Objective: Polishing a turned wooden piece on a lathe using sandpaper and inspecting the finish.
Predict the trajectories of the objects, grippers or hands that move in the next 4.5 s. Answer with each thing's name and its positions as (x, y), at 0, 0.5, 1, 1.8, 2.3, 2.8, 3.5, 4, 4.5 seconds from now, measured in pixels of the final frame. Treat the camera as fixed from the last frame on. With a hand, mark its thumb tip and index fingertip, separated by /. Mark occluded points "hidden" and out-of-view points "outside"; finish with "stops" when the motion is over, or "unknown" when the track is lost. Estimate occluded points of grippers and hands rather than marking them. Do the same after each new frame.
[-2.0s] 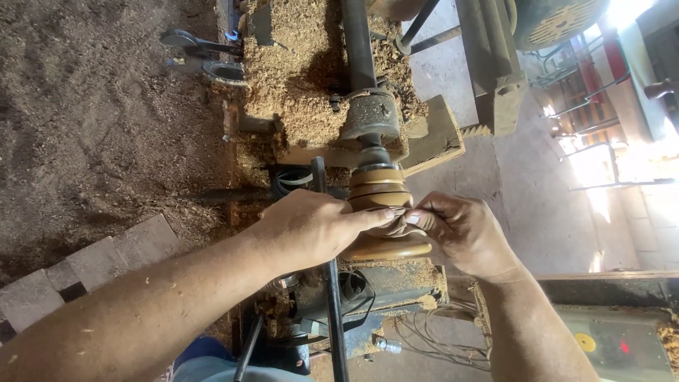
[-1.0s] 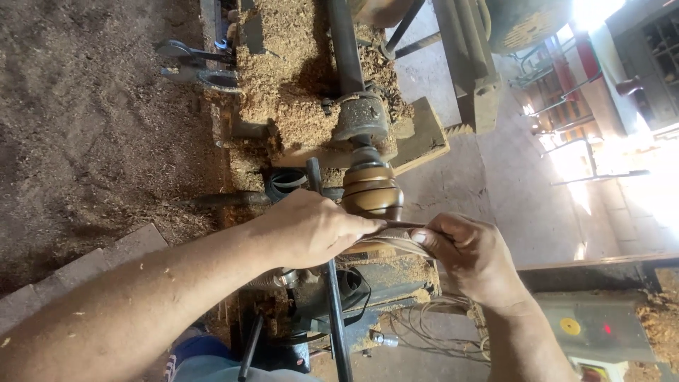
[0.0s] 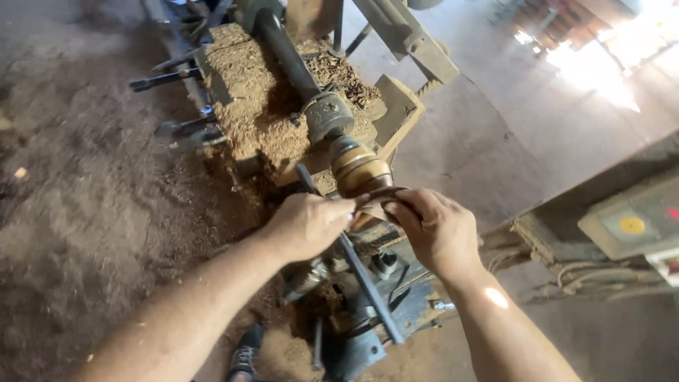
folded brown sanding cloth strip: (376, 204) (337, 265) (310, 279) (292, 201) (342, 192) stops
left hand: (346, 213)/(354, 219) (305, 248)/(319, 240) (270, 287)/(314, 259) (301, 186)/(303, 190) (333, 193)/(324, 202) (328, 197)/(328, 202) (325, 196)/(324, 199) (327, 198)/(324, 199) (326, 192)/(322, 197)
right hand: (390, 207)/(400, 199) (357, 286)/(364, 278) (351, 284)/(353, 265) (256, 238)/(302, 202) (295, 234)/(332, 210) (315, 237)/(325, 227) (345, 253)/(338, 237) (341, 248)/(336, 239) (334, 235)/(331, 232)

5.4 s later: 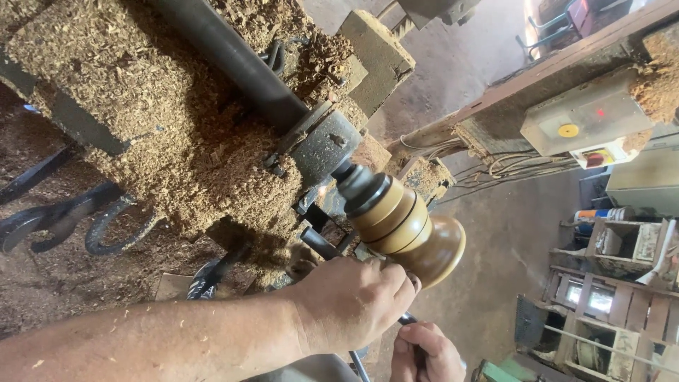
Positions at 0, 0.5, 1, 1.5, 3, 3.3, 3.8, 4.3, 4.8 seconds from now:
folded brown sanding cloth strip: (413, 282) (412, 279) (412, 279) (413, 282) (414, 284) (421, 298) (415, 288) (412, 281) (385, 258)
left hand: (391, 294)/(391, 300) (390, 290)/(390, 301) (397, 294)/(400, 304) (403, 289)/(401, 303) (404, 291)/(402, 299) (405, 307)/(407, 308) (417, 296)/(404, 303) (404, 285)/(399, 299) (384, 269)/(377, 278)
right hand: (407, 331)/(405, 334) (405, 336)/(399, 339) (417, 356)/(414, 354) (445, 354)/(440, 354) (420, 338)/(426, 328) (422, 340)/(425, 329) (418, 341)/(425, 332) (421, 351)/(429, 336) (416, 348)/(426, 333)

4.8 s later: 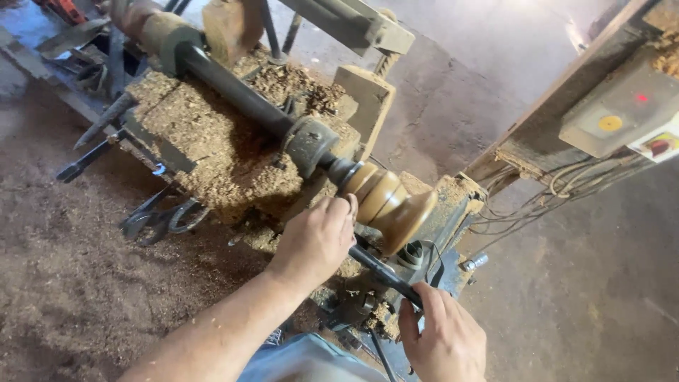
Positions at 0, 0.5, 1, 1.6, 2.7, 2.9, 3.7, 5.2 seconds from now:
folded brown sanding cloth strip: (350, 206) (349, 204) (340, 194) (351, 202) (347, 188) (344, 186) (353, 200) (398, 215)
left hand: (350, 214)/(347, 223) (345, 215)/(342, 224) (341, 201)/(333, 212) (343, 206)/(351, 198) (343, 188)/(348, 190) (340, 189)/(346, 186) (351, 191)/(354, 201) (398, 222)/(395, 219)
right hand: (406, 303)/(415, 289) (403, 302)/(413, 286) (403, 302)/(414, 286) (401, 301)/(410, 286) (400, 292)/(409, 278) (399, 297)/(407, 282) (399, 301)/(411, 282) (407, 289)/(416, 282)

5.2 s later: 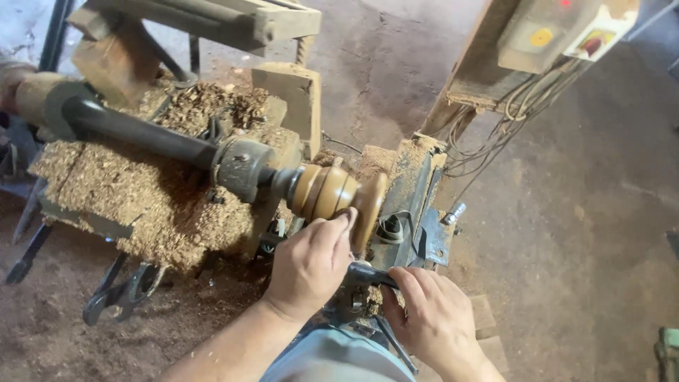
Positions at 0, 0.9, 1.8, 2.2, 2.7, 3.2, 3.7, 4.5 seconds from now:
folded brown sanding cloth strip: (348, 221) (385, 267) (364, 269) (364, 269) (360, 278) (360, 294) (353, 295) (341, 279)
left hand: (350, 228)/(346, 226) (384, 288)/(383, 266) (364, 288)/(360, 264) (358, 291)/(353, 271) (358, 302)/(349, 277) (354, 328)/(346, 303) (340, 329)/(338, 305) (314, 334)/(320, 314)
right hand: (385, 287)/(392, 276) (391, 276)/(391, 266) (378, 257)/(382, 268) (375, 258)/(385, 275) (381, 253)/(378, 263) (379, 251)/(361, 239) (366, 246)/(356, 238) (363, 242)/(371, 241)

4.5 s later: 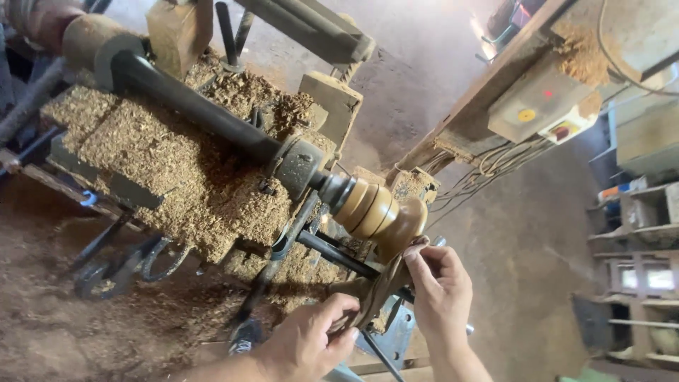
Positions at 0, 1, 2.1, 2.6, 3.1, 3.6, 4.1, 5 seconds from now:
folded brown sanding cloth strip: (384, 284) (345, 269) (343, 227) (359, 247) (401, 292) (412, 305) (439, 306) (437, 348)
left hand: (353, 332)/(359, 314) (334, 325)/(356, 300) (334, 290)/(341, 282) (334, 310)/(356, 289) (383, 363)/(388, 332) (391, 367)/(384, 328) (421, 373)/(406, 326) (442, 370)/(424, 356)
right hand: (409, 254)/(413, 255) (382, 233)/(397, 246) (378, 187)/(400, 199) (409, 203)/(413, 210) (429, 240)/(420, 253) (425, 238)/(413, 244) (444, 256)/(436, 262) (410, 364)/(417, 367)

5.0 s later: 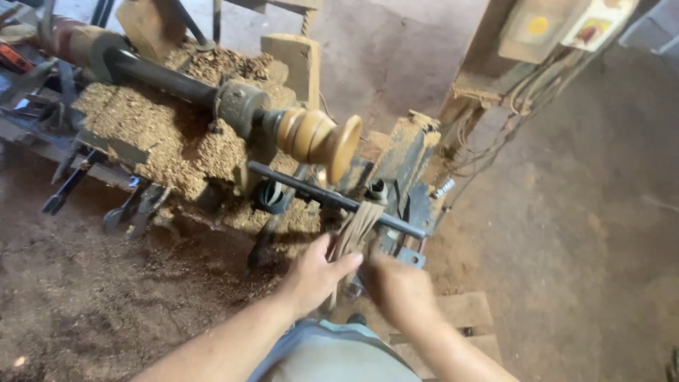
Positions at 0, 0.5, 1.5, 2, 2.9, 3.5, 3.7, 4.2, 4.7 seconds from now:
folded brown sanding cloth strip: (353, 236) (340, 232) (325, 243) (332, 233) stops
left hand: (361, 256)/(358, 253) (320, 238)/(307, 271) (299, 283)/(300, 281) (307, 166)/(333, 120) (297, 160)/(312, 129) (295, 166)/(321, 119) (292, 161)/(315, 121) (337, 172)/(335, 120) (344, 149)/(341, 132)
right hand: (368, 274)/(376, 278) (302, 321)/(298, 323) (320, 222)/(343, 224) (332, 215)/(354, 216) (321, 192)/(346, 182) (323, 185)/(345, 175) (323, 182)/(346, 172) (336, 178)/(351, 169) (355, 170)/(362, 163)

